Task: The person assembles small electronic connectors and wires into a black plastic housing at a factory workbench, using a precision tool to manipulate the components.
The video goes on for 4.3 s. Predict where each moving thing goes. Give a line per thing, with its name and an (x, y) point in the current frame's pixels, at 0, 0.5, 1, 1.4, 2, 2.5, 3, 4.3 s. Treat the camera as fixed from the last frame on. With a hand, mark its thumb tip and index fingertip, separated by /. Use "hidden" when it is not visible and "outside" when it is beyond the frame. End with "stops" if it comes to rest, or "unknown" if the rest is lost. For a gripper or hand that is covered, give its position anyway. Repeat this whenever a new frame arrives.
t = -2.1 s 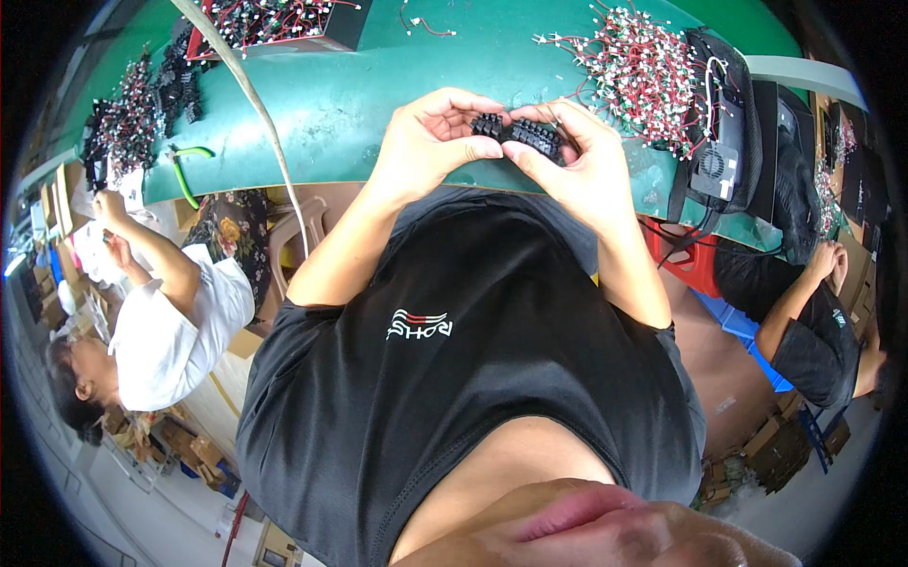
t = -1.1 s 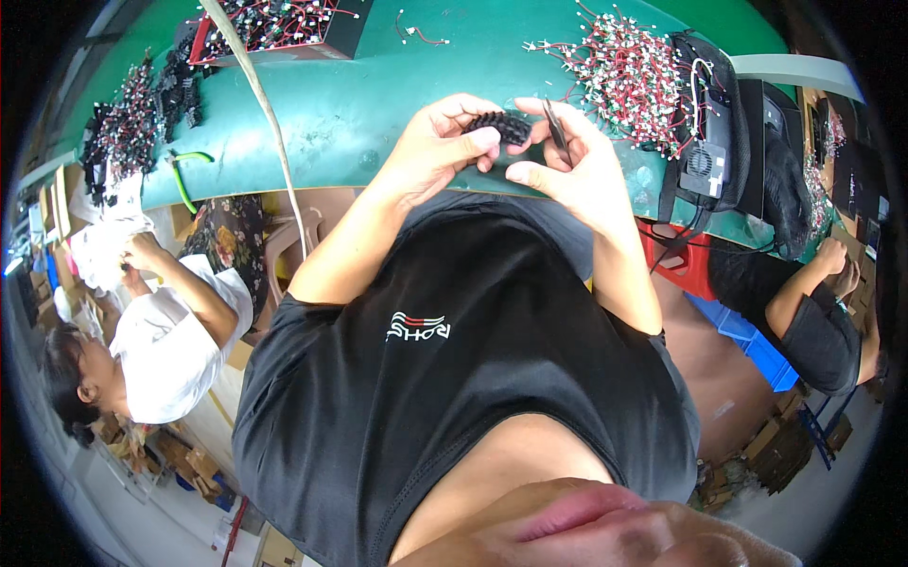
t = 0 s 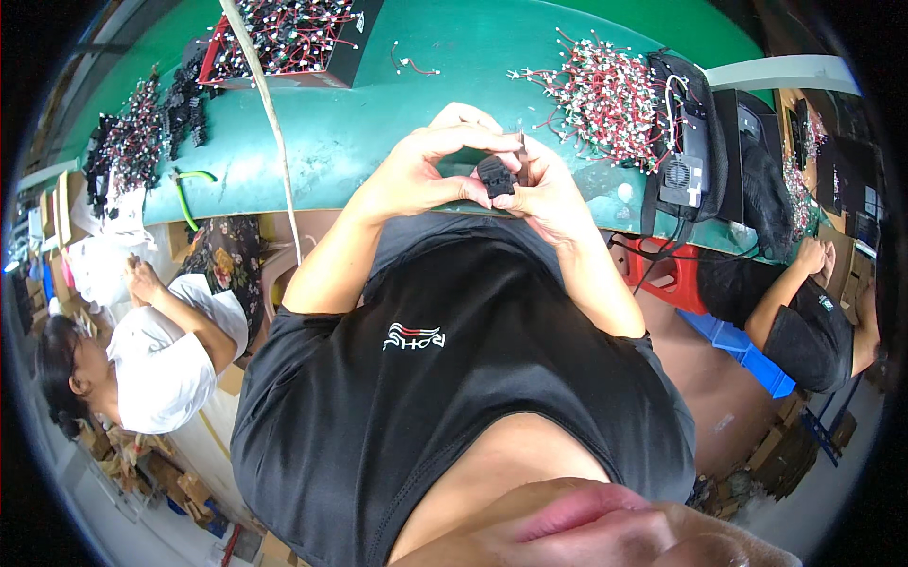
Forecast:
black ribbed plastic housing: (495, 176) (421, 85) (449, 95) (470, 116) (463, 123) (462, 127) (459, 135) (463, 123)
metal tweezers: (521, 147) (519, 73) (560, 66) (550, 110) (542, 111) (540, 117) (526, 120) (542, 126)
red wire with small connector: hidden hidden (523, 70) (502, 119) (493, 124) (493, 130) (488, 139) (509, 144)
left hand: (490, 203)/(510, 149) (414, 91)/(436, 73) (459, 107)/(466, 80) (491, 136)/(490, 103) (487, 145)/(484, 112) (483, 149)/(483, 117) (479, 159)/(481, 128) (493, 131)/(497, 111)
right hand: (494, 198)/(487, 149) (521, 79)/(521, 72) (530, 67)/(520, 46) (508, 117)/(502, 82) (501, 122)/(498, 83) (500, 131)/(496, 89) (495, 137)/(480, 100) (506, 128)/(508, 98)

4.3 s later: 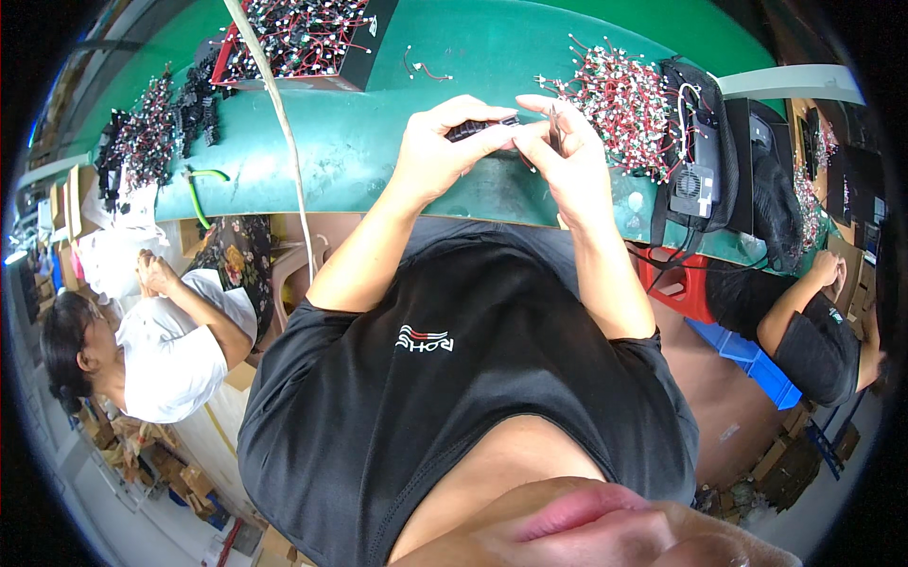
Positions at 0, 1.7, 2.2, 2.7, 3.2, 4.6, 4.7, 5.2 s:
black ribbed plastic housing: (477, 129) (463, 119) (466, 123) (345, 83) (252, 45) hidden hidden hidden
metal tweezers: (555, 133) (513, 130) (506, 133) (538, 109) (539, 69) (584, 147) (581, 147) (568, 151)
red wire with small connector: (522, 150) (495, 146) (496, 145) (383, 93) hidden hidden hidden hidden
left hand: (506, 137)/(510, 118) (483, 116)/(487, 100) (484, 117)/(490, 105) (370, 68)/(366, 53) (275, 14)/(265, 9) (490, 142)/(505, 105) (497, 143)/(506, 104) (497, 155)/(503, 118)
right hand: (519, 134)/(522, 105) (523, 144)/(499, 136) (515, 154)/(513, 136) (540, 122)/(546, 110) (542, 75)/(547, 70) (534, 147)/(536, 130) (534, 146)/(536, 128) (531, 153)/(532, 137)

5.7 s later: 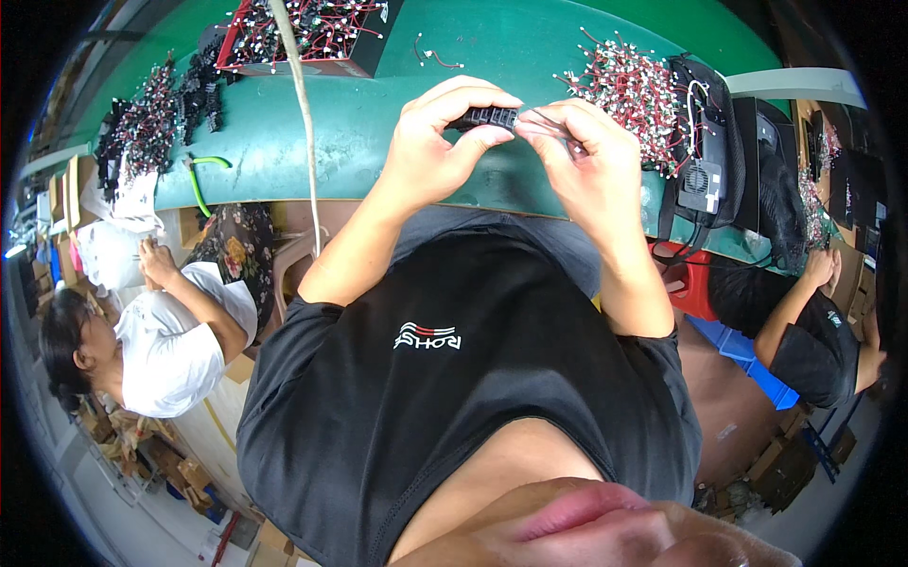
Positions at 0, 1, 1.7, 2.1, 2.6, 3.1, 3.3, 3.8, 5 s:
black ribbed plastic housing: (482, 118) (487, 116) (482, 97) (475, 104) (477, 104) (480, 107) (480, 103) (371, 53) hidden
metal tweezers: (559, 129) (567, 133) (554, 114) (529, 122) (528, 121) (518, 119) (517, 118) (560, 64) (585, 51)
red wire with small connector: (522, 123) (530, 112) (501, 124) (515, 132) (519, 133) (521, 133) (517, 130) (384, 46) hidden
left hand: (500, 134)/(510, 104) (516, 126)/(518, 102) (490, 98)/(500, 83) (494, 101)/(498, 86) (496, 105)/(507, 88) (499, 106)/(510, 93) (501, 104)/(507, 91) (373, 34)/(383, 16) outside
right hand: (529, 131)/(532, 120) (538, 122)/(542, 112) (554, 127)/(519, 120) (538, 131)/(510, 134) (535, 133)/(509, 132) (528, 150)/(525, 116) (528, 138)/(528, 115) (566, 77)/(574, 69) (580, 60)/(588, 54)

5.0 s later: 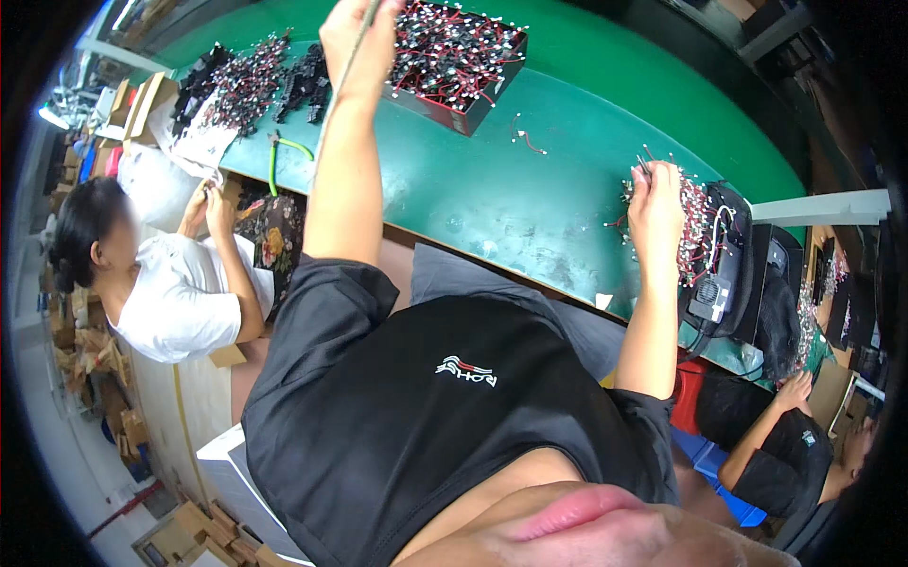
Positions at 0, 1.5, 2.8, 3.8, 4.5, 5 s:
black ribbed plastic housing: hidden (542, 197) (572, 208) (567, 219) (569, 215) (571, 206)
metal tweezers: (644, 166) (646, 228) (610, 266) (606, 274) (597, 266) (600, 257)
red wire with small connector: hidden (611, 216) (594, 223) (592, 234) (595, 225) (603, 225)
left hand: outside (561, 167)/(579, 168) (572, 212)/(592, 195) (572, 230)/(591, 211) (574, 226)/(584, 207) (590, 216)/(598, 205)
right hand: (638, 173)/(646, 169) (610, 220)/(609, 214) (609, 233)/(610, 227) (605, 242)/(605, 234) (609, 235)/(609, 225) (612, 231)/(613, 218)

